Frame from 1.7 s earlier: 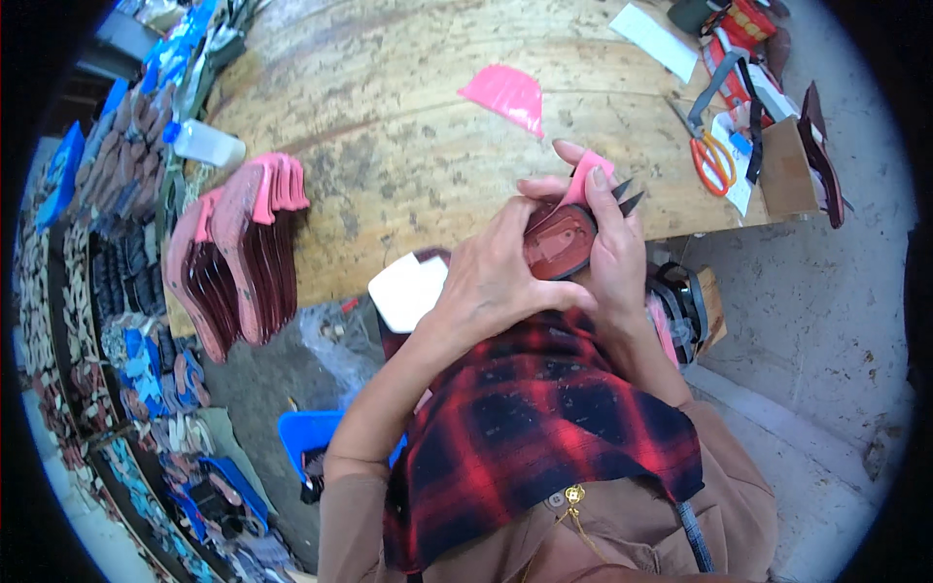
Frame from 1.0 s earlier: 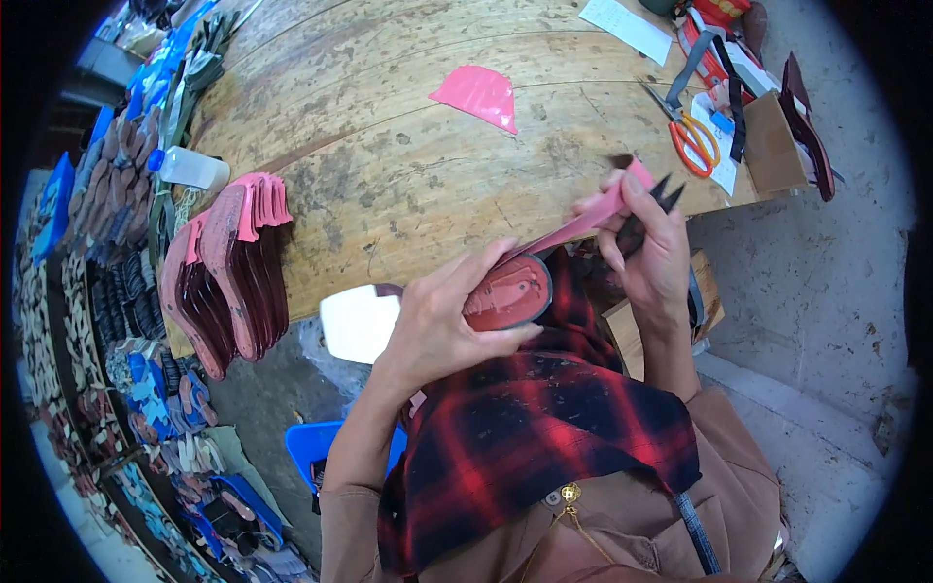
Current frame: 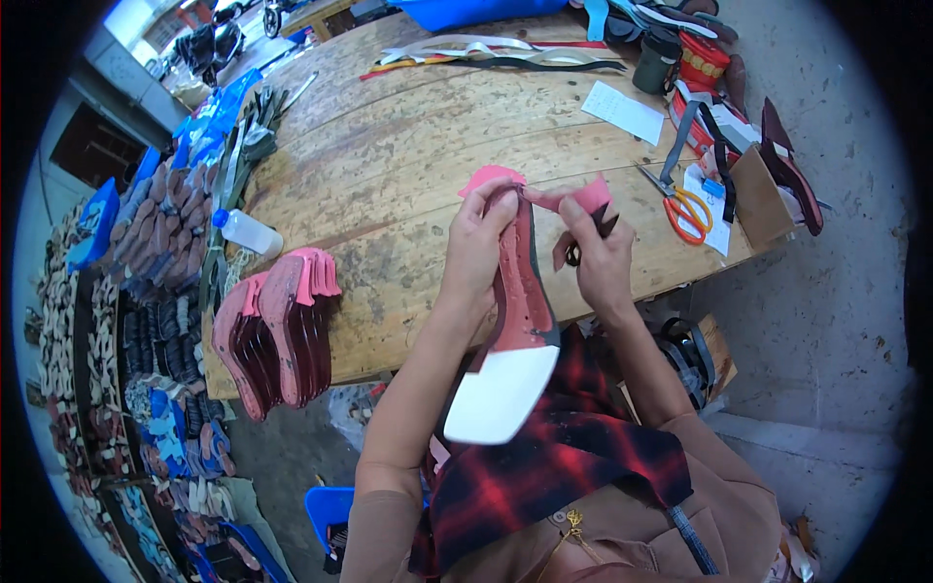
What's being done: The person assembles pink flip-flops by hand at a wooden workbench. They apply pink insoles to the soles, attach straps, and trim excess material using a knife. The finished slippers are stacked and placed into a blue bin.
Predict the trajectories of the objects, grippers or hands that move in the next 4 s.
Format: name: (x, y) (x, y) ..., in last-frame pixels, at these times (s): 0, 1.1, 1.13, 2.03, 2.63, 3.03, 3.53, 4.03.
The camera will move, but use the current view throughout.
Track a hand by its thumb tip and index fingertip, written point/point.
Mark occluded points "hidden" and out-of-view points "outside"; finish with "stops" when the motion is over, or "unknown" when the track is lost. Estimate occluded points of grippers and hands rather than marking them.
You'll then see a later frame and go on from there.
maroon-edged insole with white toe: (516, 313) (579, 313) (583, 314) (585, 329) (563, 376) (554, 357) (541, 359) (489, 274)
pink edging strip: (583, 197) hidden hidden (585, 290) (582, 331) hidden hidden hidden
left hand: (518, 204)/(511, 185) (573, 335)/(558, 268) (581, 350)/(567, 276) (582, 369)/(587, 299) (547, 418)/(571, 348) (555, 370)/(555, 318) (527, 376)/(541, 339) (456, 255)/(460, 270)
right hand: (569, 208)/(548, 198) (613, 320)/(622, 242) (615, 316)/(614, 247) (616, 289)/(604, 304) (586, 340)/(572, 336) (587, 363)/(596, 308) (568, 307)/(556, 301) (501, 282)/(502, 288)

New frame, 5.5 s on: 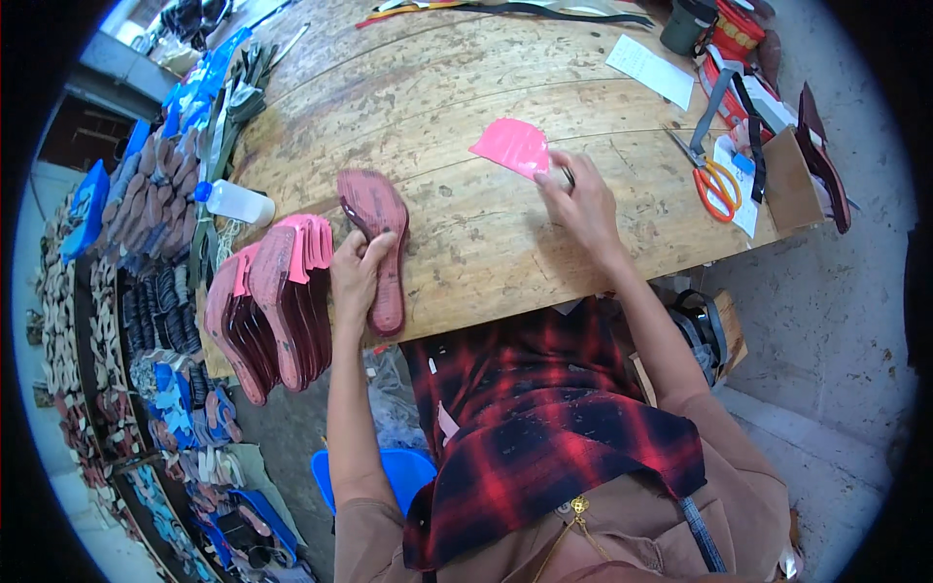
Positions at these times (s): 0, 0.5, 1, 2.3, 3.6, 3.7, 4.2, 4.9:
maroon-edged insole with white toe: (380, 240) (391, 258) stops
pink and maroon toe cover piece: (513, 146) (521, 158) (517, 292) (523, 312) (539, 314) (546, 301) (519, 298) (523, 312)
black thread snips: (567, 176) (586, 176) (570, 297) (567, 281) (583, 267) (590, 261) (614, 257) (572, 287)
left hand: (389, 237)/(369, 256) (400, 261)/(391, 246) (485, 293)/(488, 278) (533, 344)/(531, 342) (533, 358)/(518, 334) (534, 357)/(481, 300) (503, 304)/(508, 289) (474, 315)/(500, 303)
right hand: (539, 179)/(551, 159) (561, 157)/(556, 170) (558, 250)/(539, 269) (530, 286)/(534, 298) (546, 271)/(555, 288) (549, 262)/(560, 282) (579, 248)/(567, 248) (532, 295)/(529, 306)

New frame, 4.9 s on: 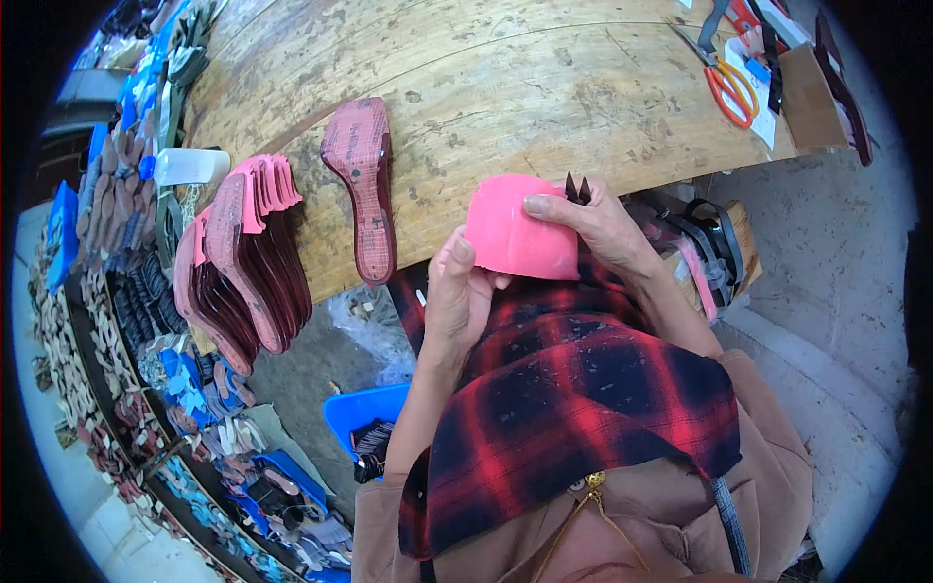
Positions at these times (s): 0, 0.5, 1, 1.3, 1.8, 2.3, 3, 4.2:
maroon-edged insole with white toe: (366, 185) (366, 185) (366, 185) (367, 181) (470, 208) (500, 235) (503, 237) (518, 223)
pink and maroon toe cover piece: (520, 226) (502, 234) (502, 221) (529, 190) (546, 176) (513, 151) (515, 156) (549, 139)
black thread snips: (579, 192) (570, 211) (564, 197) (588, 183) (590, 179) (581, 194) (584, 199) (597, 180)
left hand: (461, 235)/(492, 217) (466, 233)/(472, 219) (490, 228)/(487, 227) (328, 170)/(338, 176) (463, 207)/(466, 172) (501, 250)/(507, 231) (503, 246)/(506, 226) (540, 283)/(460, 193)
right hand: (529, 204)/(528, 218) (527, 217)/(515, 221) (531, 196)/(521, 207) (554, 174)/(550, 185) (570, 152)/(547, 168) (560, 168)/(539, 187) (562, 163)/(551, 194) (574, 151)/(558, 162)

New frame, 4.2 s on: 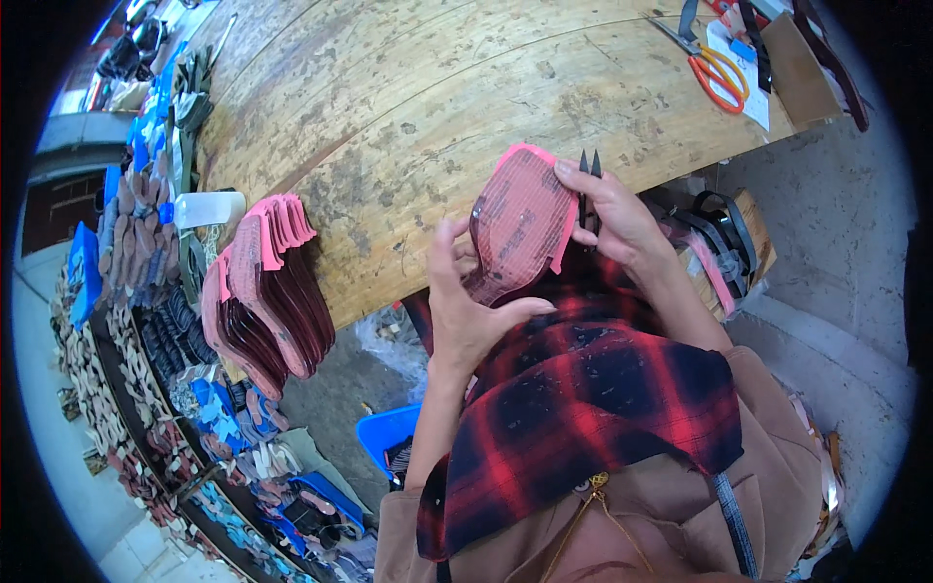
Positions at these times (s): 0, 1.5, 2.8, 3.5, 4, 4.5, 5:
maroon-edged insole with white toe: (518, 240) (512, 283) (508, 269) (514, 281) (503, 253) (501, 238) (506, 235)
pink and maroon toe cover piece: (536, 156) (477, 178) (486, 176) (475, 166) (474, 169) (477, 175) (485, 176)
black thread snips: (589, 189) (590, 98) stops
left hand: (543, 296)/(457, 219) (467, 181)/(465, 182) (486, 187)/(443, 165) (494, 212)/(454, 164) (538, 249)/(468, 186) (534, 249)/(475, 193) (537, 252)/(489, 189)
right hand: (562, 164)/(549, 177) (503, 178)/(522, 179) (510, 182)/(534, 189) (494, 180)/(524, 190) (490, 173)/(520, 185) (499, 168)/(533, 183) (508, 167)/(543, 183)

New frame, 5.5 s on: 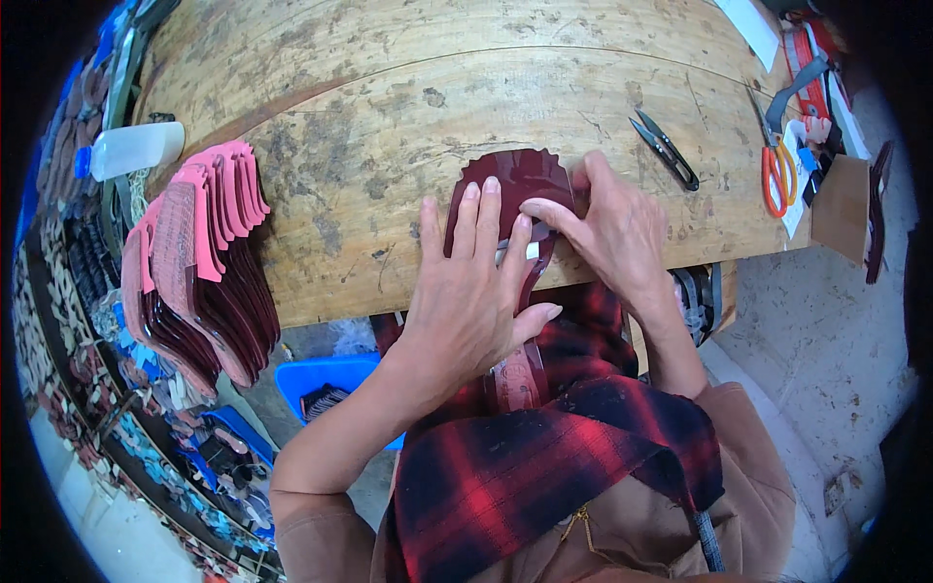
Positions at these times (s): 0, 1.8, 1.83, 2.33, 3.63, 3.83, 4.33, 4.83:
maroon-edged insole with white toe: (528, 291) (507, 302) (507, 301) (500, 314) (509, 339) (509, 343) (516, 346) (317, 300)
pink and maroon toe cover piece: (515, 187) (509, 211) (510, 210) (498, 207) (502, 254) (503, 258) (511, 251) (435, 279)
left hand: (550, 309)/(524, 221) (514, 180)/(504, 172) (509, 174)/(502, 171) (471, 155)/(478, 179) (501, 206)/(503, 221) (508, 221)/(509, 225) (476, 211)/(495, 209) (382, 380)/(299, 353)
right hand: (538, 201)/(578, 189) (556, 164)/(567, 175) (554, 162)/(566, 173) (483, 222)/(514, 174) (554, 235)/(524, 250) (557, 231)/(527, 251) (546, 278)/(534, 271) (492, 201)/(452, 170)

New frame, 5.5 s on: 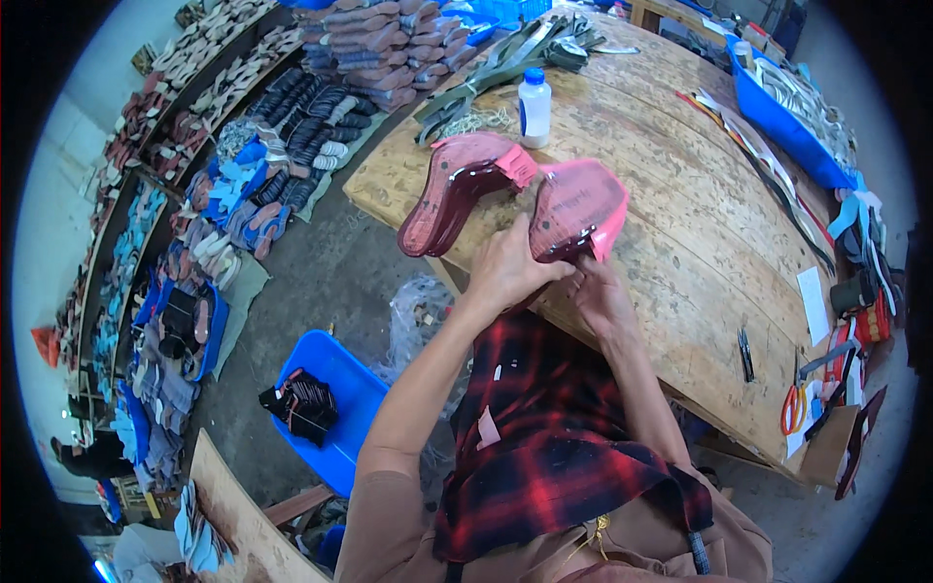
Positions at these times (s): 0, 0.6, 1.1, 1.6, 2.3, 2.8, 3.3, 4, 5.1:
maroon-edged insole with white toe: (571, 211) (426, 117) hidden hidden hidden hidden hidden hidden hidden
pink and maroon toe cover piece: (609, 222) (471, 115) hidden hidden hidden hidden hidden hidden hidden
stack of pink and maroon insoles: (571, 251) (438, 168) (552, 240) (555, 247) (562, 242) (559, 237) (559, 237) (572, 260) (429, 378)
stack of pink and maroon insoles: (459, 189) (466, 206) (613, 264) (606, 288) (615, 285) (614, 274) (614, 274) (639, 273) (519, 373)
white rubber band: hidden hidden hidden hidden hidden (520, 202) (554, 323) (601, 237) (477, 411)
left hand: (565, 268)/(530, 220) (441, 164)/(415, 126) (545, 200)/(549, 192) (536, 199)/(528, 197) (556, 191)/(551, 191) (524, 214)/(488, 198) (490, 230)/(503, 239) (543, 234)/(546, 240) (385, 427)/(394, 373)
right hand: (585, 254)/(576, 239) (492, 188)/(488, 185) (631, 251)/(641, 247) (493, 133)/(497, 131) (504, 84)/(507, 77) (494, 178)/(500, 174) (626, 392)/(623, 379) (672, 251)/(659, 243) (553, 388)/(558, 310)

